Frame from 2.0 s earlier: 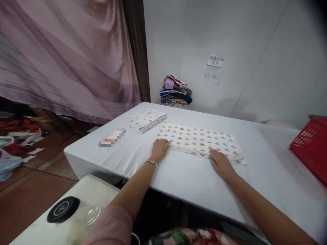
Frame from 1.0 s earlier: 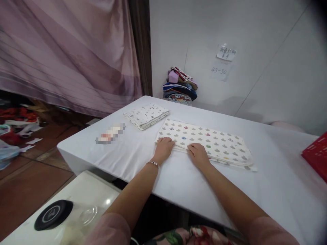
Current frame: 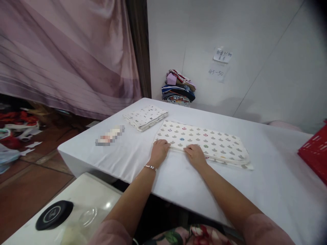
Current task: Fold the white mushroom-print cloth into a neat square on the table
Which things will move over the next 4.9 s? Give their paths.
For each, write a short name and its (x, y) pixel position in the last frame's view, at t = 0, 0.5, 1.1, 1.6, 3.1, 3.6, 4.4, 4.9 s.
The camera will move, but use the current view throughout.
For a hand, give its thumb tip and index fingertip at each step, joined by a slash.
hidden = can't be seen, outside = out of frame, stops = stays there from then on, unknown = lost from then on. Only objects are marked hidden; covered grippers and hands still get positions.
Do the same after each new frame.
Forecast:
white mushroom-print cloth: (202, 142) (202, 142) (203, 143) (198, 141) (198, 140) (198, 140) (196, 139) (195, 140)
left hand: (169, 147)/(172, 146) (157, 144)/(160, 143) (158, 140)/(155, 143) (160, 139)/(158, 137) (201, 152)/(201, 152) stops
right hand: (186, 150)/(183, 150) (186, 151)/(182, 151) (186, 151)/(182, 151) (186, 150)/(182, 150) (215, 156)/(211, 155) (216, 156)/(212, 156) (229, 159)/(224, 157) (233, 160)/(227, 158)

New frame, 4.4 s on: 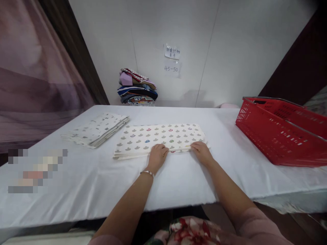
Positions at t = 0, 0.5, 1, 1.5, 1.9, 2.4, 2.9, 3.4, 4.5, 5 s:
left hand: (168, 151)/(170, 151) (168, 150)/(170, 152) (167, 150)/(169, 151) (167, 151)/(169, 151) (167, 151)/(169, 151) (167, 151)/(169, 150) (167, 151)/(169, 150) (167, 151)/(170, 151) (147, 139)/(145, 135) (140, 139)/(135, 137)
right hand: (191, 147)/(188, 147) (194, 147)/(191, 147) (196, 147)/(192, 145) (197, 146)/(192, 145) (196, 148)/(192, 147) (199, 148)/(195, 145) (204, 139)/(205, 141) (205, 142)/(206, 135) (173, 135)/(174, 129) (182, 133)/(185, 129)

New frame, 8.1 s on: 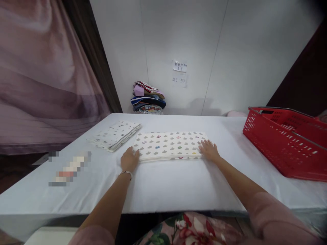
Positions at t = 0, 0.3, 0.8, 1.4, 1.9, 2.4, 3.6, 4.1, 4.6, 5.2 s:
left hand: (138, 150)/(133, 147) (137, 151)/(131, 149) (136, 151)/(131, 149) (143, 141)/(139, 139) (166, 135)/(163, 133) (166, 135)/(164, 130) (140, 150)/(137, 147) (127, 165)/(128, 165) (130, 164)/(130, 163) (131, 160)/(130, 164)
right hand: (201, 148)/(200, 143) (207, 149)/(206, 144) (209, 142)/(210, 139) (198, 134)/(199, 130) (193, 135)/(193, 133) (191, 133)/(191, 130) (181, 149)/(180, 143) (165, 155)/(163, 153) (136, 164)/(132, 160) (134, 156)/(135, 159)

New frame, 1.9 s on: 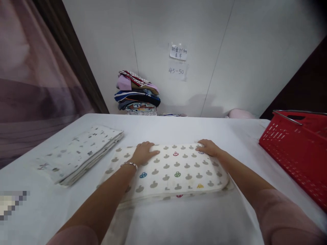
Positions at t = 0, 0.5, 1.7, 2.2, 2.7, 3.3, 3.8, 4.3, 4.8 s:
white mushroom-print cloth: (167, 168) (167, 168) (167, 168) (169, 179) (171, 177) (168, 177) stops
left hand: (159, 151)/(155, 145) (159, 150)/(157, 142) (117, 183)/(113, 174) (86, 219)/(92, 215) (95, 214)/(97, 210) (97, 207)/(97, 210) (95, 210)/(92, 203) (98, 208)/(97, 199) (99, 208)/(97, 199)
right hand: (197, 148)/(197, 144) (193, 146)/(193, 140) (181, 174)/(179, 162) (156, 195)/(153, 186) (105, 214)/(100, 206) (101, 201)/(105, 203) (98, 210)/(100, 208) (99, 207)/(100, 210) (100, 211)/(100, 209)

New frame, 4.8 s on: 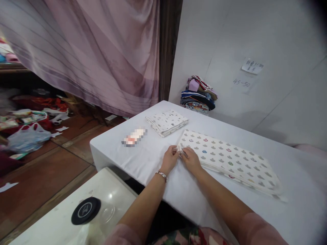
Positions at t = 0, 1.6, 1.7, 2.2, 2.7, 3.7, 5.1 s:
white mushroom-print cloth: (224, 159) (219, 155) (219, 154) (217, 154) (218, 154) (221, 155) (221, 156)
right hand: (182, 153)/(180, 153) (235, 180)/(232, 170) (244, 185)/(241, 174) (255, 180)/(251, 171) (222, 164)/(216, 159) (217, 164)/(216, 167) (206, 160)/(203, 163)

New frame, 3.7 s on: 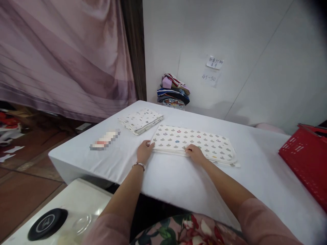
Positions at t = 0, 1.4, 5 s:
right hand: (187, 150)/(187, 154) (177, 149)/(175, 153) unknown

